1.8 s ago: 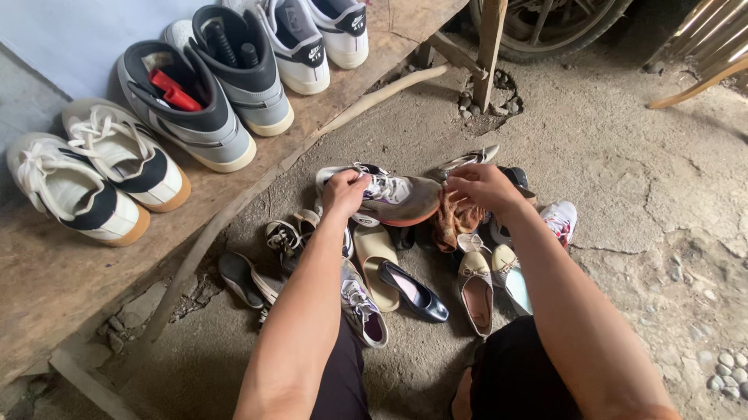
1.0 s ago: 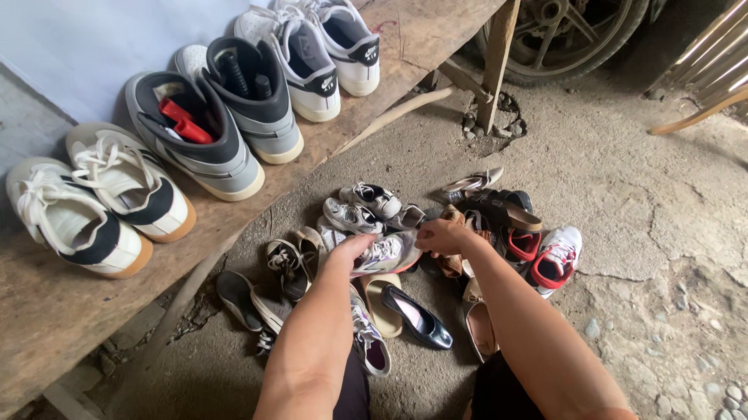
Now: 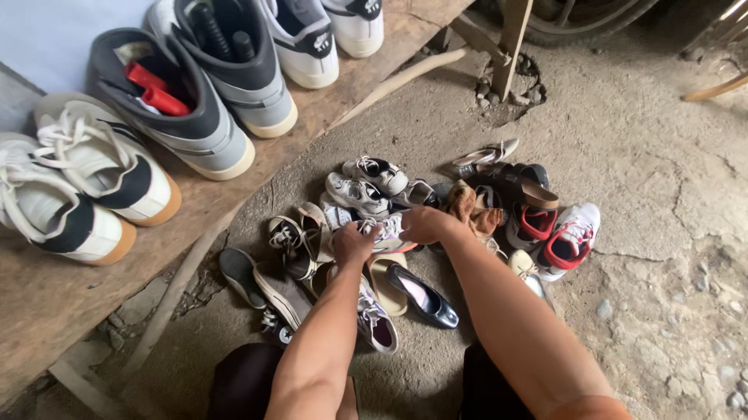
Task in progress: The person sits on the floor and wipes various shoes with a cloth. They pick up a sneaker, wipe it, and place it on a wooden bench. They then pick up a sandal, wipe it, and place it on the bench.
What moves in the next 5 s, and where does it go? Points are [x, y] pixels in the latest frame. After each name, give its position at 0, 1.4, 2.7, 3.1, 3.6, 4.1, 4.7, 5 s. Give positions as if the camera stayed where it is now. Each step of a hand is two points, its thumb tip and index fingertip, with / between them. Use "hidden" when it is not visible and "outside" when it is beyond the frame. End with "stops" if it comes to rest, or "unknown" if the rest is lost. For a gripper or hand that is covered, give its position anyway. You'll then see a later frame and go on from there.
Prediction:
grey running sneaker with orange-pink sole: [385, 233] [363, 239] [379, 241] [374, 259] [391, 258] stops
grey running sneaker with orange-pink sole: [372, 314] [372, 314] [372, 314] [372, 314] [356, 305] [419, 297] [420, 261] [461, 199]
left hand: [374, 230]/[354, 230] [364, 224]/[360, 234] [385, 228]/[377, 236] [373, 243]/[362, 231] [377, 294]/[375, 294] [393, 259]/[392, 247] [416, 212]/[417, 203] [433, 187]/[438, 179]
right hand: [401, 239]/[403, 228] [403, 244]/[404, 231] [402, 246]/[403, 232] [404, 251]/[402, 236] [401, 260]/[402, 244] [424, 249]/[430, 241] [416, 243]/[435, 234] [465, 191]/[469, 194]

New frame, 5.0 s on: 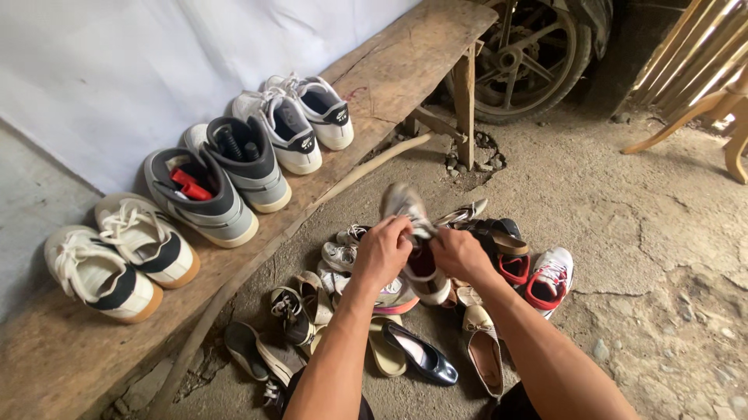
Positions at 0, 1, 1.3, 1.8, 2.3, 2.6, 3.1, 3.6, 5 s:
grey running sneaker with orange-pink sole: [414, 239] [403, 184] [391, 185] [416, 193] [440, 192] [438, 190] [384, 195] [375, 192] [388, 195]
brown cloth: [456, 292] [456, 292] [456, 292] [456, 292] [456, 292] [456, 292] [456, 292] [443, 264] [416, 216]
left hand: [405, 237]/[408, 231] [382, 201]/[389, 185] [386, 207]/[385, 200] [409, 211]/[403, 196] [427, 208]/[446, 219] [415, 205]/[435, 204] [361, 199]/[378, 194] [348, 194]/[376, 186] [382, 211]/[405, 195]
right hand: [435, 239]/[440, 241] [422, 221]/[429, 220] [405, 231]/[417, 227] [429, 220]/[438, 213] [446, 218]/[458, 221] [442, 214]/[449, 219] [398, 248]/[400, 240] [429, 279]/[435, 262] [410, 237]/[394, 207]

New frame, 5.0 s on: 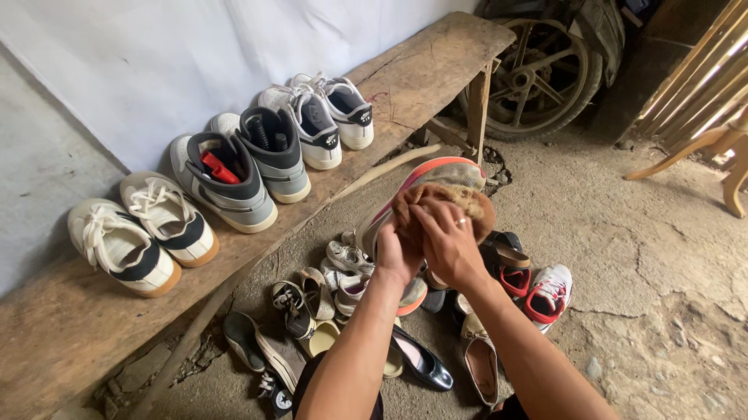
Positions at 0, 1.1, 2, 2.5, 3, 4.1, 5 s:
grey running sneaker with orange-pink sole: [415, 189] [391, 199] [407, 213] [414, 212] [426, 204] [434, 208] [420, 206]
brown cloth: [446, 208] [428, 204] [462, 240] [482, 224] [450, 244] [473, 208] [436, 211]
left hand: [398, 208]/[420, 195] [428, 231]/[434, 231] [414, 223]/[431, 217] [417, 223]/[427, 227] [395, 203]/[422, 199] [431, 242]/[446, 237] [414, 237]/[424, 229]
right hand: [426, 234]/[414, 204] [426, 238]/[414, 214] [463, 199]/[480, 186] [490, 194]/[486, 194] [454, 211]/[462, 198] [471, 197]/[488, 162] [443, 232]/[451, 182]

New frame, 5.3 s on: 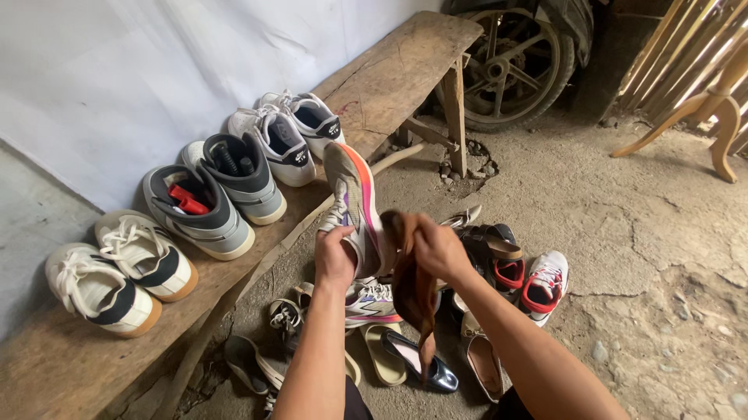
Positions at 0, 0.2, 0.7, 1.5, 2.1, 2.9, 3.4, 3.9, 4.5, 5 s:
grey running sneaker with orange-pink sole: [353, 207] [370, 209] [366, 199] [372, 211] [381, 214] [379, 206] [368, 219] [400, 267] [388, 266] [412, 262]
brown cloth: [411, 274] [429, 244] [416, 268] [435, 313] [451, 287] [429, 291] [452, 294] [475, 296] [458, 301] [455, 302]
left hand: [347, 228]/[352, 219] [363, 233]/[368, 222] [369, 226]/[376, 222] [353, 221]/[362, 204] [408, 230]/[405, 216] [408, 232]/[404, 238] [405, 238]/[404, 233] [420, 277]/[427, 279] [428, 279]/[395, 225] [397, 258]/[385, 233]
right hand: [420, 229]/[413, 230] [441, 201]/[436, 195] [412, 225]/[424, 220] [410, 265]/[405, 264] [443, 242]/[437, 250] [402, 268]/[430, 246] [408, 256]/[424, 243] [449, 255]/[461, 248] [433, 257]/[445, 244] [431, 258]/[445, 245]

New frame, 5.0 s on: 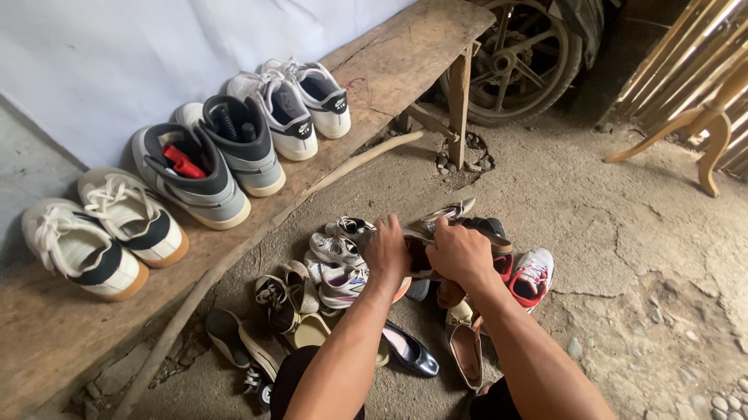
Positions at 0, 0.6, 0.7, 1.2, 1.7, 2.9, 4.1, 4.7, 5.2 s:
grey running sneaker with orange-pink sole: [349, 287] [349, 287] [349, 287] [349, 287] [349, 287] [361, 273] [367, 272] [350, 248] [349, 223]
grey running sneaker with orange-pink sole: [411, 250] [388, 242] [385, 243] [368, 244] [364, 250] [355, 256] [343, 234] [321, 214] [341, 201]
brown cloth: [452, 293] [425, 296] [419, 297] [399, 324] [414, 304] [413, 296] [416, 316] [398, 339] [370, 327]
left hand: [396, 245]/[386, 218] [369, 241]/[359, 237] [367, 248]/[360, 246] [352, 268]/[348, 261] [334, 237]/[337, 235] [331, 283]/[333, 274] [336, 264]/[335, 262] [322, 245]/[321, 239] [324, 227]/[339, 223]
right hand: [433, 248]/[447, 235] [414, 243]/[425, 244] [410, 246]/[420, 246] [372, 276]/[381, 273] [389, 285]/[391, 281] [389, 279]/[394, 275] [377, 290]/[390, 275] [349, 313]/[367, 308] [369, 260]/[349, 281]

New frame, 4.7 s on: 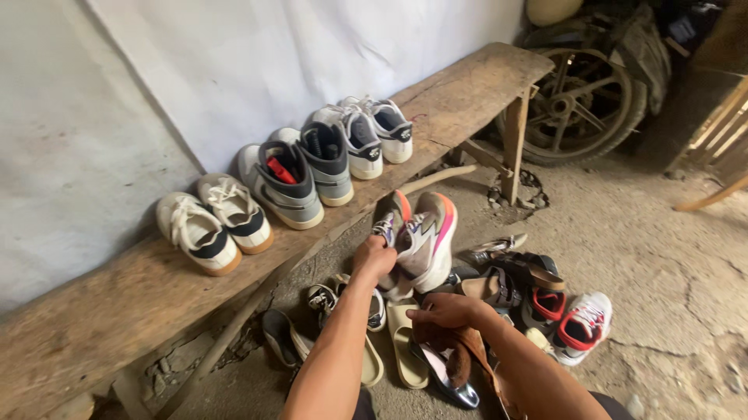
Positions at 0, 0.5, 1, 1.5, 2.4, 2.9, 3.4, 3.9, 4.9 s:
grey running sneaker with orange-pink sole: [428, 240] [437, 216] [447, 190] [409, 178] [414, 203] [424, 208] [428, 197] [444, 144] [377, 53]
grey running sneaker with orange-pink sole: [389, 224] [408, 213] [418, 198] [378, 192] [372, 184] [387, 182] [362, 167] [327, 136] [335, 83]
brown cloth: [451, 345] [427, 327] [419, 300] [399, 294] [417, 309] [421, 309] [421, 292] [443, 253] [418, 142]
left hand: [388, 251]/[386, 246] [392, 235]/[405, 232] [410, 227]/[422, 217] [377, 221]/[386, 213] [354, 231]/[348, 191] [418, 237]/[370, 187] [321, 194]/[336, 186] [298, 156]/[295, 158] [358, 89]/[321, 109]
right hand: [408, 313]/[423, 314] [432, 265]/[410, 285] [444, 256]/[434, 249] [406, 242]/[410, 233] [392, 243]/[423, 242] [407, 241]/[431, 243] [453, 228]/[420, 251] [463, 187]/[448, 195] [375, 88]/[397, 79]

